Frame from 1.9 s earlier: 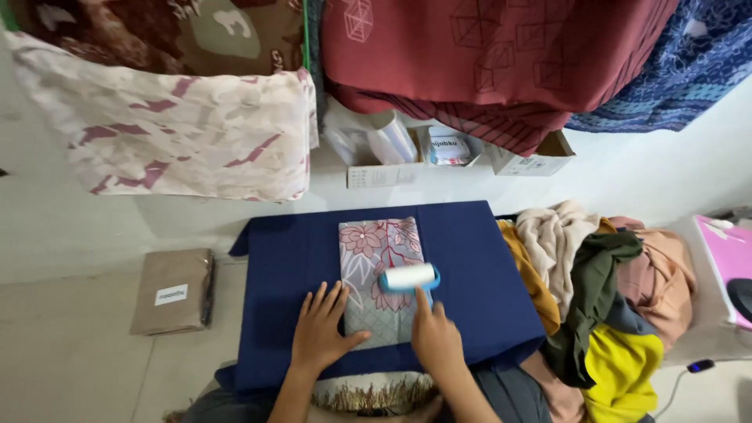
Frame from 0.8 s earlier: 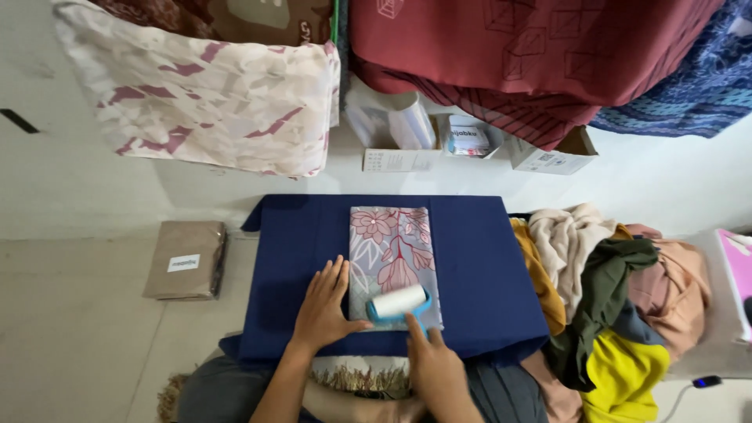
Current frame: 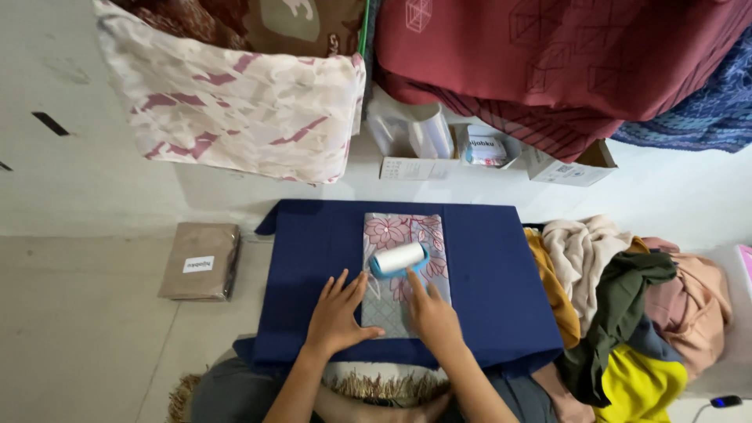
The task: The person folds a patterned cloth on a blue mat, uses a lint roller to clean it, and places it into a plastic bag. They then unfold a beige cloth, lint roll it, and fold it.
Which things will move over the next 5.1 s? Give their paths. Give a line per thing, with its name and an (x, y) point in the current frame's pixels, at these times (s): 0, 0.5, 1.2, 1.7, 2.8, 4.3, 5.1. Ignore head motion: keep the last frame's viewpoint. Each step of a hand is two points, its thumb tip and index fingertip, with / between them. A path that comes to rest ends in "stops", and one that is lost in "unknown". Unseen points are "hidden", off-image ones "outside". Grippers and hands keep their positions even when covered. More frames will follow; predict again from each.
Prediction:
blue lint roller: (403, 266) (406, 307) (452, 300) (445, 276) (427, 286) (600, 168) (591, 173)
left hand: (387, 335)/(363, 274) (364, 286)/(366, 266) (396, 296)/(391, 267) (390, 290)/(389, 263) (390, 260)/(384, 238) unknown
right hand: (411, 299)/(412, 270) (433, 324)/(414, 309) (488, 317)/(467, 304) (477, 283)/(460, 274) (475, 295)/(446, 281) (614, 172)/(628, 157) (450, 360)/(436, 308)

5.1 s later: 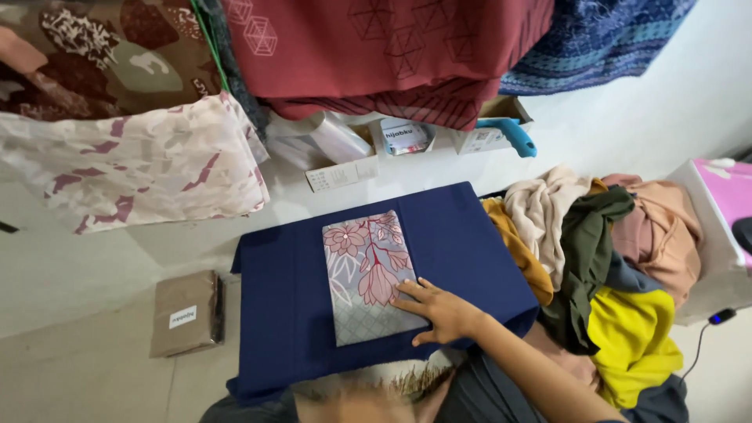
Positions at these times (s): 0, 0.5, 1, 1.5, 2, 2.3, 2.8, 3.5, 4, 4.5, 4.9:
grey floral patterned cloth: (374, 277) (374, 277) (362, 249) (359, 243) (355, 243) (355, 244) (387, 273) stops
blue lint roller: (508, 129) (508, 129) (508, 129) (508, 129) (508, 129) (508, 129) (508, 129) (508, 129) (496, 122) (383, 293) (358, 255)
left hand: outside/(407, 416) (359, 319)/(368, 279) (298, 246)/(334, 249) (321, 238)/(319, 240) (329, 236)/(310, 243) (334, 241)/(316, 245) (359, 272)/(338, 256) (371, 277)/(359, 257) (334, 286)/(326, 267) (350, 308)/(341, 285) (349, 307)/(337, 286)
right hand: (413, 347)/(391, 300) (407, 331)/(387, 303) (390, 221)/(395, 233) (383, 217)/(389, 205) (376, 218)/(391, 220) (369, 221)/(388, 221) (411, 248)/(429, 233) (426, 261)/(441, 241) (491, 132)/(500, 114) (403, 323)/(398, 298) (369, 280)/(367, 257)

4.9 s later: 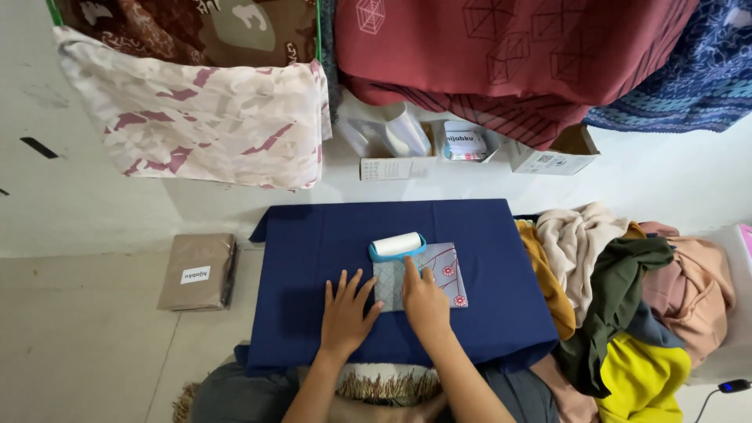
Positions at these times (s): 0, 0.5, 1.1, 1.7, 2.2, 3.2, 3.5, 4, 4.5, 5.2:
grey floral patterned cloth: (418, 275) (418, 275) (418, 275) (418, 275) (418, 275) (418, 275) (418, 275) (418, 275) (428, 299) (417, 296)
blue lint roller: (401, 253) (415, 283) (431, 313) (443, 253) (467, 315) (478, 304) (504, 244) (505, 253) stops
left hand: (384, 303)/(373, 279) (384, 305)/(371, 280) (383, 302)/(370, 279) (407, 275)/(407, 251) (410, 273)/(407, 250) (407, 275)/(403, 250) (427, 299)/(423, 269) (388, 310)/(394, 294) (383, 260)/(387, 261) (408, 290)/(407, 268)
right hand: (408, 280)/(411, 256) (425, 314)/(426, 290) (446, 352)/(445, 321) (448, 280)/(449, 260) (475, 359)/(480, 328) (492, 342)/(493, 312) (500, 271)/(506, 254) (457, 313)/(454, 298) (471, 269)/(466, 261) (423, 293)/(432, 266)

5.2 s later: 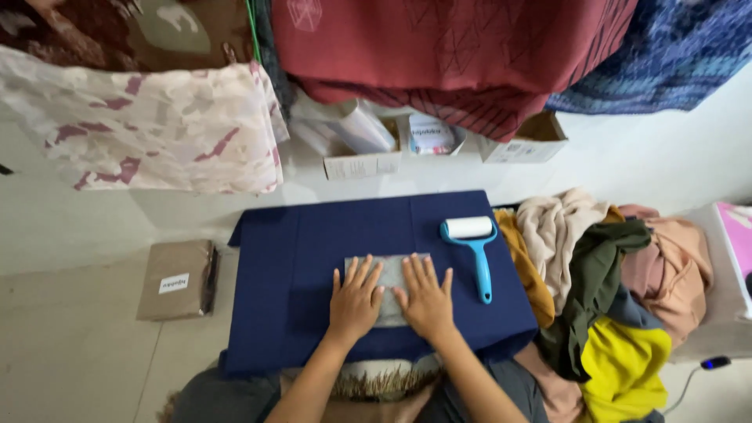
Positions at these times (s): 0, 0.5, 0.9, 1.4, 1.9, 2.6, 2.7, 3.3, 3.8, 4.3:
blue lint roller: (475, 244) (475, 237) (380, 282) (441, 279) (407, 285) (398, 295) (416, 295) (564, 189) (554, 144) (541, 130)
left hand: (381, 285)/(380, 263) (366, 289)/(359, 265) (353, 287)/(354, 264) (355, 288)/(353, 263) (354, 287)/(353, 263) (354, 287)/(354, 263) (355, 287)/(353, 262) (360, 289)/(353, 265) (345, 285)/(341, 267) (350, 288)/(344, 271)
right hand: (396, 288)/(405, 260) (475, 253)/(490, 251) (385, 260)/(406, 275) (457, 258)/(469, 275) (424, 262)/(434, 281) (414, 274)/(425, 287) (435, 273)/(445, 289) (600, 183)/(564, 197) (554, 131)/(545, 147) (549, 132)/(545, 142)

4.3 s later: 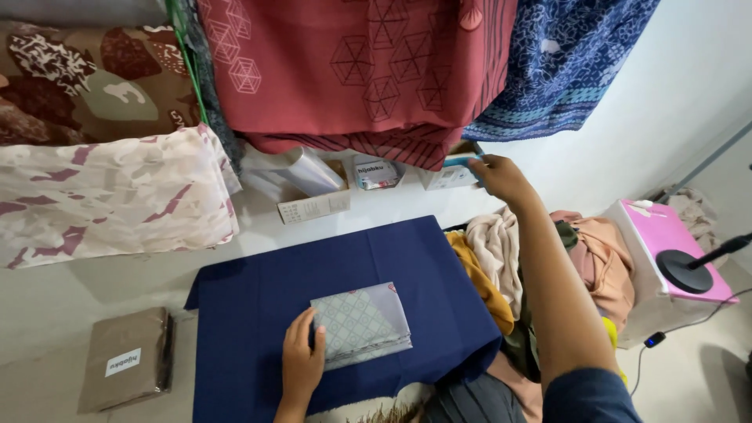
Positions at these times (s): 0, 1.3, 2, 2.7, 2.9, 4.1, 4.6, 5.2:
grey floral patterned cloth: (361, 325) (366, 305) (354, 307) (346, 308) (357, 312) (427, 296) (428, 295) (423, 290)
blue lint roller: (468, 161) (478, 172) stops
clear plastic bag: hidden hidden hidden hidden hidden hidden (317, 164) (333, 281)
left hand: (322, 329)/(314, 313) (333, 296)/(326, 314) (323, 294)/(313, 304) (324, 291)/(319, 298) (340, 288)/(331, 293) (306, 157)/(299, 154) (300, 143)/(298, 140) (345, 332)/(343, 333)
right hand: (473, 162)/(474, 171) (387, 299)/(380, 295) (376, 280)/(386, 281) (348, 305)/(354, 292) (361, 312)/(355, 288) (430, 302)/(414, 279) (430, 301)/(413, 278) (426, 297)/(415, 278)

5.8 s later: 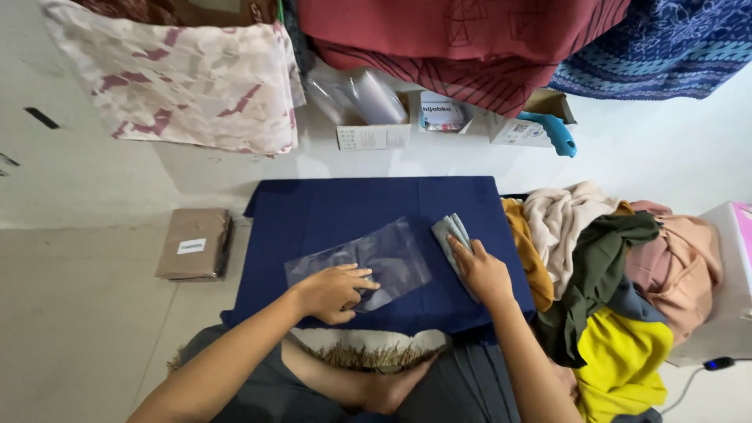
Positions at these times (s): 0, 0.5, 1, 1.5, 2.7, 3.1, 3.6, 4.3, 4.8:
grey floral patterned cloth: (458, 249) (458, 250) (454, 256) (424, 274) (412, 266) (402, 271) (379, 260) (374, 255) (383, 262)
clear plastic bag: (358, 270) (350, 280) (343, 274) (343, 272) (354, 225) (351, 237) (333, 239) (319, 242) (325, 243)
left hand: (354, 316)/(345, 309) (391, 272)/(385, 267) (382, 271)/(380, 271) (378, 255)/(375, 256) (315, 260)/(317, 259) (377, 266)/(406, 266) (355, 265)/(352, 266) (340, 272)/(321, 268) (342, 279)/(323, 267)
right hand: (458, 255)/(450, 240) (456, 253)/(450, 239) (455, 256)/(445, 240) (431, 280)/(413, 273) (413, 262)/(407, 234) (401, 268)/(408, 229) (390, 270)/(382, 235) (381, 279)/(369, 239) (401, 309)/(367, 268)

